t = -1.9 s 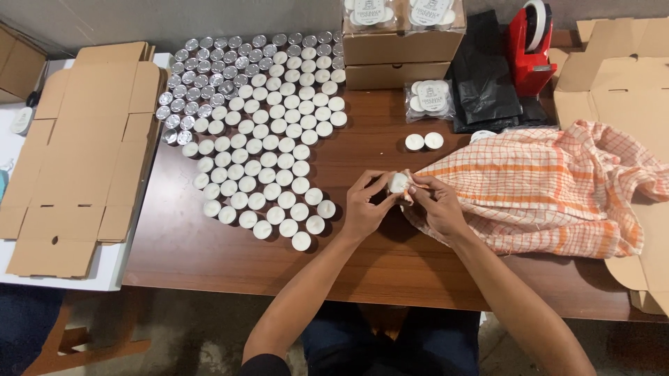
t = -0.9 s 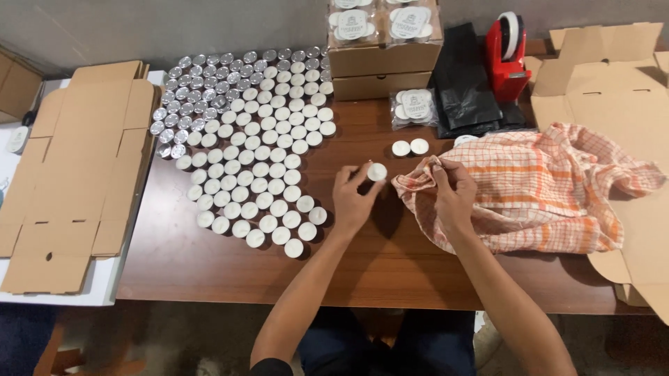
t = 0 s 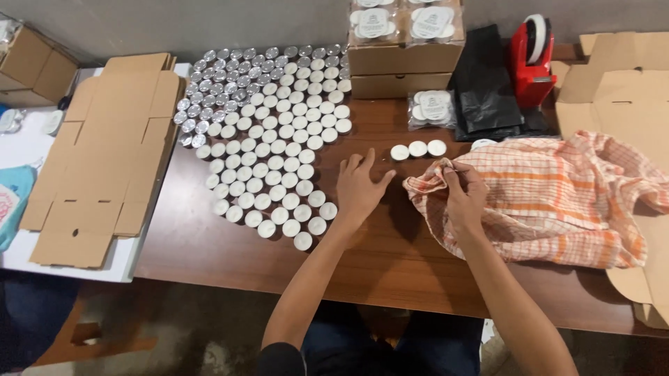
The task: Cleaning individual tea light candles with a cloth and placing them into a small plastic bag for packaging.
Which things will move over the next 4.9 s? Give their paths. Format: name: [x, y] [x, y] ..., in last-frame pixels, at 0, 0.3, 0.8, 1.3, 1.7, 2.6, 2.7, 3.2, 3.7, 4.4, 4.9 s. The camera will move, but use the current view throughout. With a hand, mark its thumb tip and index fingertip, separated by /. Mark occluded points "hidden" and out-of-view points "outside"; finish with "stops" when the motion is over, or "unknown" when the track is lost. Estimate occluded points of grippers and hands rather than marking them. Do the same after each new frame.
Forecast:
white tea light candle: [328, 211] [328, 211] [338, 209] [362, 189] [409, 175] [409, 186] [409, 186] [407, 184] stops
left hand: [393, 172]/[371, 151] [345, 217]/[328, 195] [343, 216]/[334, 200] [371, 203]/[361, 181] [412, 190]/[407, 168] [408, 195]/[407, 174] [408, 196]/[406, 174] [411, 197]/[403, 173] [411, 195]/[403, 174] [405, 193]/[400, 171] [405, 193]/[400, 173]
right hand: [450, 168]/[450, 162] [443, 170]/[443, 164] [442, 170]/[443, 164] [425, 179]/[423, 173] [419, 182]/[414, 163] [424, 184]/[420, 182] [424, 185]/[421, 185] [415, 191]/[415, 177] [420, 187]/[420, 184] [415, 185]/[413, 179] [415, 188]/[415, 180]

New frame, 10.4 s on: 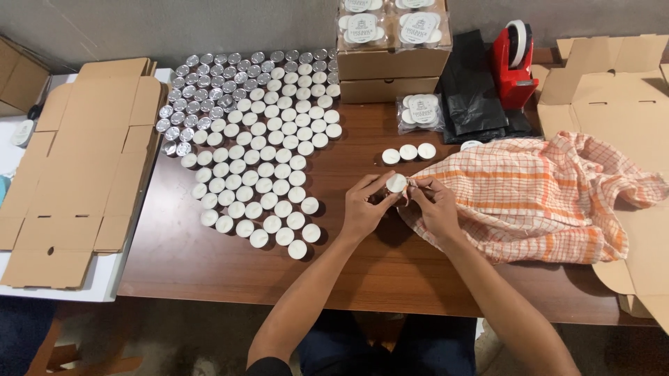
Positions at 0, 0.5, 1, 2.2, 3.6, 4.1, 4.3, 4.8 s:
orange and white checked cloth: [533, 198] [564, 210] [581, 215] hidden outside stops
white tea light candle: [396, 183] [368, 165] stops
left hand: [399, 195]/[393, 170] [375, 174]/[364, 158] [382, 173]/[359, 152] [378, 177]/[377, 164] outside [522, 276]/[501, 278] [529, 260]/[514, 260] [546, 235]/[524, 213]
right hand: [410, 187]/[410, 184] [409, 188]/[409, 184] [433, 182]/[429, 175] unknown

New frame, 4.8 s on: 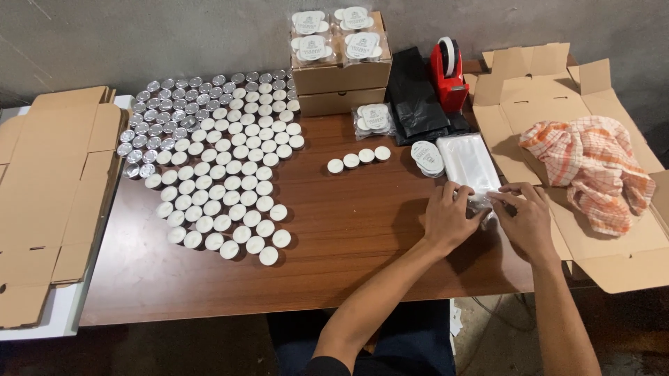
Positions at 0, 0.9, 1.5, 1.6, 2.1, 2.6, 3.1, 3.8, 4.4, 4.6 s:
small clear plastic bag: hidden [473, 171] [487, 196] [505, 212] [523, 222] [375, 187] [362, 182] [345, 181] [351, 186] [351, 184]
left hand: [489, 210]/[470, 194] [483, 200]/[474, 190] [480, 197]/[472, 189] [479, 197]/[471, 189] [447, 205]/[450, 186] [361, 188]/[367, 182] [347, 185]/[349, 181] [332, 180]/[336, 178] [335, 178]/[345, 175] [337, 180]/[344, 176]
right hand: [493, 200]/[491, 192] [497, 198]/[495, 198] [521, 215]/[521, 214] [536, 226]/[536, 222] [561, 212]/[563, 216] [407, 176]/[410, 162] [400, 172]/[391, 173] [372, 181]/[365, 182] [368, 191]/[362, 177] [375, 182]/[366, 178]

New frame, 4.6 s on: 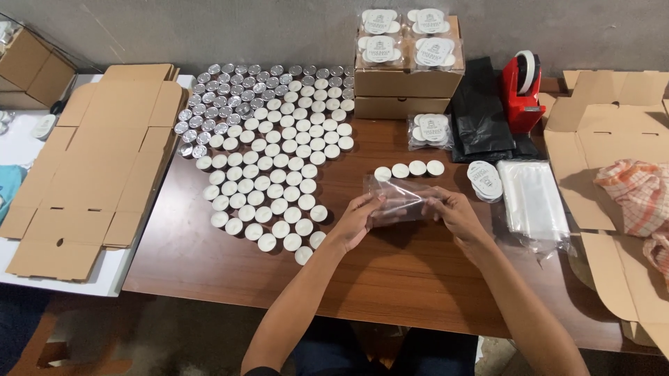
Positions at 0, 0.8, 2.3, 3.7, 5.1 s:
white tea light candle: [435, 167] [435, 167] [403, 198] [374, 180] [390, 190]
white tea light candle: [417, 167] [417, 167] [417, 167] [417, 167] [430, 197]
left hand: [389, 195]/[396, 191] [384, 187]/[389, 192] [397, 212]/[397, 201] [370, 187]/[375, 183] [386, 195]/[392, 189]
right hand: [426, 202]/[417, 195] [427, 181]/[444, 159] [425, 213]/[419, 203] [439, 182]/[437, 166] [437, 209]/[429, 187]

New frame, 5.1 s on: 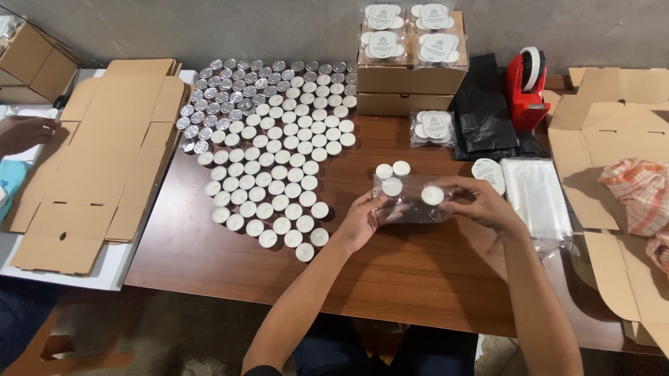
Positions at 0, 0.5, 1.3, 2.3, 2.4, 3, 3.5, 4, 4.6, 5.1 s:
white tea light candle: [401, 168] [401, 168] [401, 168] [401, 168] [401, 168] [399, 169] [439, 161] [449, 174] [420, 195] [415, 197]
white tea light candle: [392, 187] [391, 188] [391, 188] [394, 193] [390, 192] [370, 180] [380, 185] [388, 190] [397, 198] [395, 198]
white tea light candle: [432, 194] [426, 193] [399, 207] [401, 209] [398, 209] [380, 197] [388, 203] [393, 209] [401, 219] [400, 217]
small clear plastic bag: [414, 200] [413, 199] [412, 198] [413, 196] [411, 195] [394, 176] [409, 183] [415, 194] [421, 205] [419, 205]
left hand: [388, 193]/[393, 186] [385, 199]/[387, 190] [387, 201]/[388, 190] [391, 202]/[391, 190] [388, 201]/[390, 190] [367, 183]/[373, 176] [374, 185]/[383, 180] [379, 194]/[385, 188] [391, 202]/[395, 198] [391, 205]/[396, 199]
right hand: [439, 207]/[431, 184] [439, 197]/[426, 183] [438, 184]/[407, 199] [434, 188]/[431, 195] [436, 188]/[431, 190] [406, 185]/[415, 172] [432, 173]/[442, 160] [451, 187]/[451, 165] [424, 211]/[419, 186] [421, 212]/[414, 185]

